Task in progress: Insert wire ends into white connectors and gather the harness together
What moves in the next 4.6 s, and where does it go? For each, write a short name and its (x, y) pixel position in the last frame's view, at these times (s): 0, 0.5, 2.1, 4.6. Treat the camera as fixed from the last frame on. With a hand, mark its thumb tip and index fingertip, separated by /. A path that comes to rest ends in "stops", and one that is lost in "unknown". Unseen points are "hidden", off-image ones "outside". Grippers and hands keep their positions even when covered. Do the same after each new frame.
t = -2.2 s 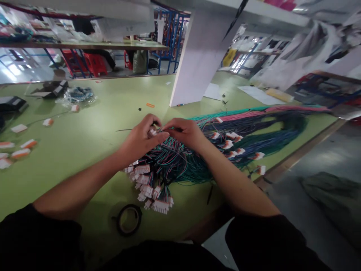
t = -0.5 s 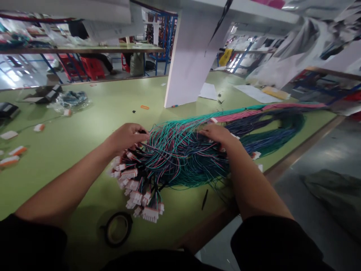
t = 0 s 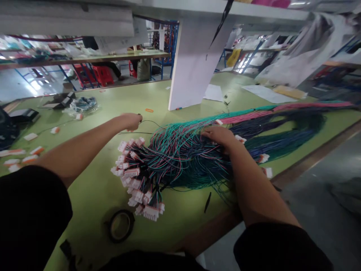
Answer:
single dark green wire: (153, 123) hidden hidden (286, 77)
left hand: (133, 129)/(139, 124) (155, 127)/(158, 128) (164, 130)/(164, 131) (246, 101)/(244, 106)
right hand: (202, 133)/(203, 135) (203, 132)/(203, 136) (240, 129)/(237, 129) (226, 116)/(227, 118)

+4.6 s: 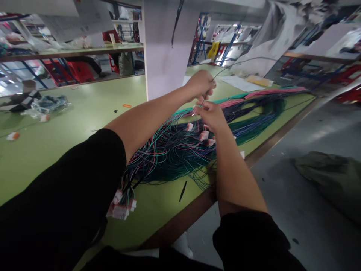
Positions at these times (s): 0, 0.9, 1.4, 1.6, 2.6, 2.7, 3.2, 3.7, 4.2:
single dark green wire: (243, 61) (180, 99) (135, 132) (133, 132) (132, 134) (132, 133) (131, 134) (129, 136) (127, 136)
left hand: (212, 87)/(213, 93) (117, 113)/(129, 96) (113, 133)/(115, 136) (113, 131)/(115, 136) (112, 136)/(115, 140) stops
right hand: (197, 104)/(198, 106) (170, 111)/(170, 109) (126, 135)/(132, 133) (125, 135)/(130, 133) (124, 134)/(124, 137) (124, 134)/(125, 137) (123, 135)/(124, 138) (122, 136)/(122, 138) (119, 137)/(120, 139)

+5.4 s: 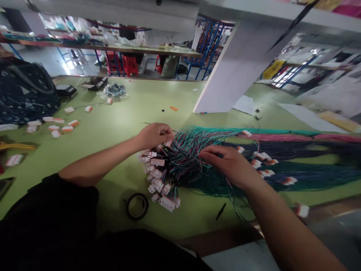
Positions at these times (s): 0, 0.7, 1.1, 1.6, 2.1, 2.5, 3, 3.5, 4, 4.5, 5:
black tape roll: (136, 205) (136, 205) (136, 205) (136, 205) (136, 205) (136, 205) (146, 215) (236, 172) (238, 174) (237, 174) (240, 153)
white and orange connector with wires: (168, 143) (187, 164) (208, 155) (231, 123) (215, 127) (218, 126) (241, 136) (253, 152) (262, 158) stops
single dark green wire: (206, 154) (257, 192) hidden hidden hidden hidden hidden hidden hidden hidden hidden
left hand: (172, 137)/(170, 140) (211, 147)/(203, 150) (249, 145)/(236, 149) (224, 144)/(224, 153) (208, 141)/(210, 146) (207, 137)/(205, 140) (219, 144)/(218, 149) (223, 158)/(228, 158) (227, 164)/(231, 162) (236, 156)/(231, 163) (232, 161)/(234, 164)
right hand: (198, 152)/(199, 160) (247, 192)/(241, 184) (202, 159)/(205, 160) (227, 153)/(223, 150) (215, 114)/(218, 113) (161, 220)/(156, 216) (159, 231)/(148, 227) (242, 183)/(234, 179) (245, 184)/(238, 179) (238, 184)/(235, 179) (237, 164)/(225, 165)

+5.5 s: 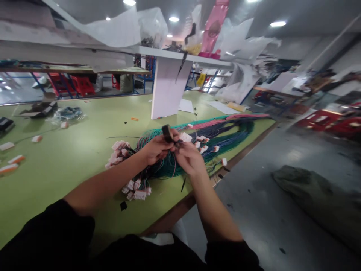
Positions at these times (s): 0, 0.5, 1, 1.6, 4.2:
black tape roll: (168, 134) (171, 135) (174, 137) (181, 158) (144, 205)
white and orange connector with wires: (186, 138) (189, 147) (186, 149) (181, 138) hidden
left hand: (177, 145)/(176, 141) (181, 153)/(178, 149) (183, 142)/(177, 145) (180, 151)/(178, 150) (136, 175)/(144, 167)
right hand: (176, 145)/(173, 140) (179, 149)/(180, 147) (180, 147)/(178, 145) (177, 140)/(181, 142) (166, 178)/(161, 176)

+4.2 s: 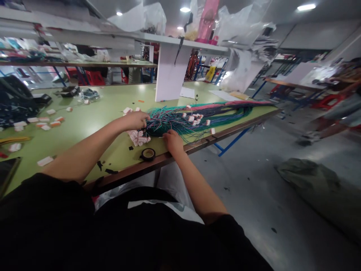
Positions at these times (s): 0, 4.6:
multicolored wire harness bundle with white connectors: (161, 124) (181, 117)
left hand: (142, 124)/(148, 123) (155, 99)/(153, 109)
right hand: (165, 136)/(161, 136) (159, 96)/(156, 88)

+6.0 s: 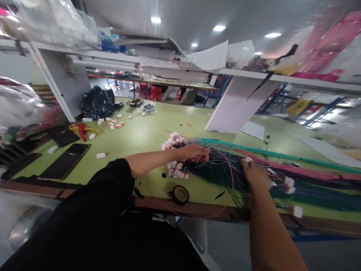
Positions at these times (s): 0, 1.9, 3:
multicolored wire harness bundle with white connectors: (212, 166) (212, 154) (202, 154)
single pink wire: (232, 181) (212, 175) hidden
left hand: (211, 150)/(206, 160) (191, 163)/(199, 159) (202, 175)/(214, 178)

